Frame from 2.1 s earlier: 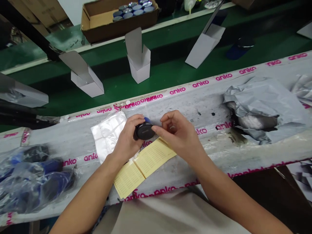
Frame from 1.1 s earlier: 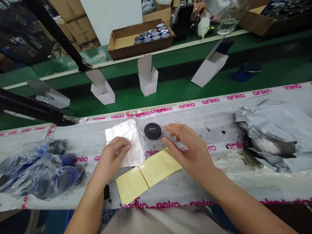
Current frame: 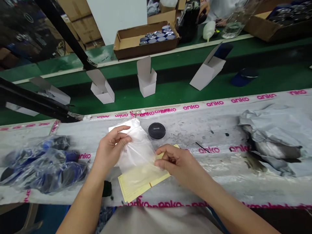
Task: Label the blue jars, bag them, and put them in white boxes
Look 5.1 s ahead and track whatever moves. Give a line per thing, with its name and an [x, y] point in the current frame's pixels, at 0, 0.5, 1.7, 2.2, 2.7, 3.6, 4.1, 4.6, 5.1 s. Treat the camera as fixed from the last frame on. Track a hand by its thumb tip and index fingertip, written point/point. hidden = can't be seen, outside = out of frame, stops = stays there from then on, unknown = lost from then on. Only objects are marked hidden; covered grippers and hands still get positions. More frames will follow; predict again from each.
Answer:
clear plastic bag: [138, 155] [137, 171] [124, 146] [131, 144] [157, 159] [135, 167] [134, 147] [133, 146] [131, 140]
left hand: [130, 137]/[130, 130] [136, 157]/[132, 144] [126, 134]/[119, 141] [122, 138]/[125, 132] [146, 151]/[146, 149] [126, 146]/[121, 149] [137, 152]/[136, 160] [116, 143]/[110, 140] [120, 136]/[117, 134]
right hand: [157, 161]/[156, 159] [144, 155]/[135, 144] [126, 163]/[126, 139] [142, 154]/[131, 148] [155, 144]/[154, 146] [144, 148]/[147, 153] [137, 162]/[147, 172] [160, 149]/[164, 148] [155, 143]/[157, 126]

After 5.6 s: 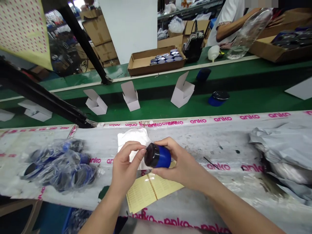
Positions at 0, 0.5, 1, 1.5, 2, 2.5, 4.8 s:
blue jar with black lid: [158, 156] [156, 157] [160, 156] [158, 151] [158, 148] [154, 149] hidden
clear plastic bag: [141, 153] [142, 149] [144, 145] [146, 150] [151, 153] [146, 153] hidden
left hand: [144, 150]/[145, 150] [142, 156]/[146, 157] [136, 149]/[139, 149] [142, 157]/[145, 159] [145, 156]/[146, 160] [142, 154]/[146, 151] [49, 115]/[53, 117]
right hand: [152, 171]/[152, 149] [151, 164]/[148, 144] [153, 165]/[151, 142] [147, 163]/[156, 148] [146, 151]/[149, 139] [147, 158]/[151, 136] [81, 113]/[79, 110]

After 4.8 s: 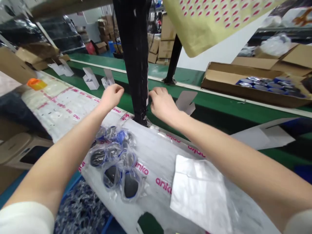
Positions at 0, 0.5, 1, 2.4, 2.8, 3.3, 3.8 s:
bagged blue jar: [132, 184] [139, 188] [184, 99] [198, 102] stops
bagged blue jar: hidden hidden hidden hidden hidden [130, 152] [272, 114]
left hand: [121, 93]/[122, 96] [175, 117]/[172, 104] [178, 100]/[176, 102] [178, 96]/[171, 96] [161, 118]/[158, 112] [131, 141]/[129, 133] [241, 135]/[215, 105]
right hand: [150, 106]/[147, 101] [138, 206]/[135, 175] [181, 103]/[181, 91] [254, 151]/[241, 141] [158, 194]/[155, 180] [132, 178]/[129, 145] [257, 121]/[267, 105]

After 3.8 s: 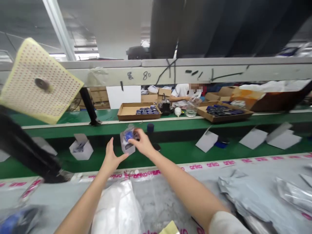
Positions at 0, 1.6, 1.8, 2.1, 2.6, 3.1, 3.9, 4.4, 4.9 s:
bagged blue jar: [129, 136] [120, 142] stops
blue jar with black lid: [151, 128] [145, 125] [145, 127] [167, 138] [211, 177] [191, 184] [211, 205] [211, 201] [210, 197]
left hand: [126, 152]/[114, 138] [127, 144]/[120, 137] [122, 140]/[111, 134] [131, 138]/[128, 134] [153, 155]/[144, 138] [167, 154]/[161, 142] [208, 180]/[212, 174] outside/[219, 173] [215, 218]/[230, 231]
right hand: [130, 140]/[130, 130] [140, 127]/[141, 124] [142, 126]/[144, 124] [164, 129]/[160, 137] [209, 152]/[202, 175] [185, 188]/[182, 175] [207, 175]/[203, 198] [205, 174]/[204, 189] [205, 172]/[199, 186]

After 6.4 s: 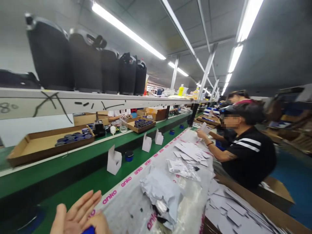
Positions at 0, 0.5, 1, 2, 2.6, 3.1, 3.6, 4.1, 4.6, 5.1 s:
blue jar with black lid: hidden [106, 204] [107, 202] [110, 199] [113, 199] [67, 181] [90, 185] [112, 189] [122, 207] [122, 207]
blue jar with black lid: [27, 220] [27, 220] [13, 228] outside outside outside outside outside outside outside
left hand: [58, 199]/[84, 190] [85, 211]/[89, 188] [81, 192]/[82, 178] [23, 228]/outside outside/[11, 223] outside/[86, 230] outside/[86, 233] outside/[87, 230] outside/[88, 229] outside/[88, 227]

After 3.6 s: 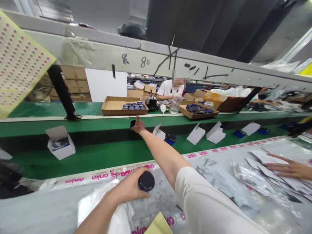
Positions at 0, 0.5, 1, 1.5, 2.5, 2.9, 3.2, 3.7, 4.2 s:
blue jar with black lid: [156, 146] [175, 158] [182, 175] [182, 175] [182, 177] [189, 175] [197, 169] [186, 176] [186, 177]
blue jar with black lid: [146, 181] [146, 182] [147, 181] [147, 181] [147, 184] [147, 183] [148, 183] [145, 182] [150, 189]
left hand: [147, 200]/[151, 174] [143, 196]/[150, 172] [144, 195]/[150, 172] [147, 193]/[149, 170] [149, 199]/[150, 169] [149, 196]/[149, 170] [148, 196]/[150, 171] [143, 194]/[149, 173] [147, 205]/[155, 170]

